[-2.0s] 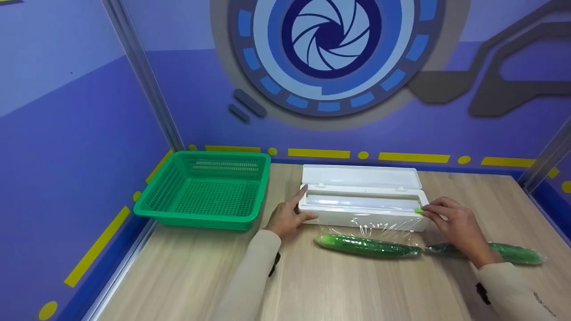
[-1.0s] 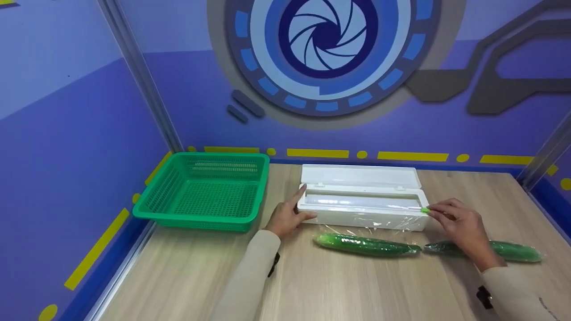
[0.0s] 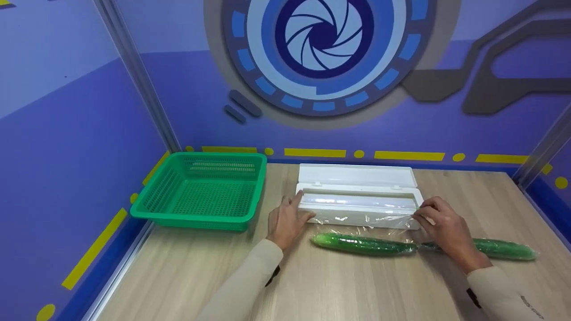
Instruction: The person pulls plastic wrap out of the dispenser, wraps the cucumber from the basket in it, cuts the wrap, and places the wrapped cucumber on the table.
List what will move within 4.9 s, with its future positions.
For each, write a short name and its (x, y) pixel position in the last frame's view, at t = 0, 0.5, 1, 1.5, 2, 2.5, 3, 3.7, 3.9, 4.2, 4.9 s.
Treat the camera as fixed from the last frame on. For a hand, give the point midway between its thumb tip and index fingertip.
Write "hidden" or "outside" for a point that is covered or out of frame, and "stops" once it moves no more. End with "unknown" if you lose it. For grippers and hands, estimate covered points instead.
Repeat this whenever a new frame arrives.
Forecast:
cucumber with a pale green end: (364, 245) (364, 245) (364, 245) (364, 245) (364, 245) (364, 243) (361, 241) (360, 244) (359, 243) (353, 241) (350, 239)
sheet of clear plastic wrap: (364, 228) (364, 230) (364, 235) (364, 238) (364, 243) (364, 244) (361, 241) (360, 244) (359, 243) (353, 241) (350, 239)
left hand: (311, 205) (319, 220) (318, 226) (317, 233) (316, 247) (315, 252) (320, 244) (322, 244) (321, 240) (316, 236) (312, 235)
right hand: (417, 221) (417, 222) (413, 230) (419, 240) (419, 252) (414, 250) (407, 250) (408, 252) (404, 252) (398, 251) (394, 256)

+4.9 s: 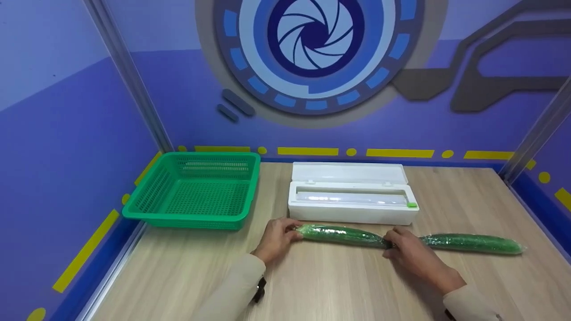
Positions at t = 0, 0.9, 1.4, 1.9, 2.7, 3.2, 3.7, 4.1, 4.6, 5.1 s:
right hand: (386, 251) (386, 251) (387, 245) (389, 246) (389, 248) (389, 247) (388, 252) (389, 247) (387, 254) (396, 259)

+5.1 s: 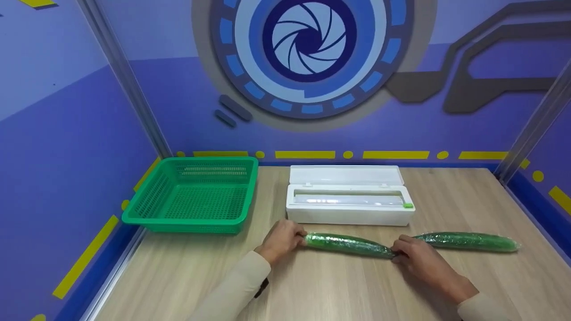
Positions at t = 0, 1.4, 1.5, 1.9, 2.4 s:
cucumber with a pale green end: (348, 245) (406, 258) (410, 259) (425, 261) (445, 264)
sheet of clear plastic wrap: (348, 245) (406, 258) (410, 259) (425, 261) (445, 264)
left hand: (310, 242) (363, 263) (367, 264) (382, 266) (400, 269)
right hand: (393, 259) (453, 268) (458, 269) (475, 270) (494, 271)

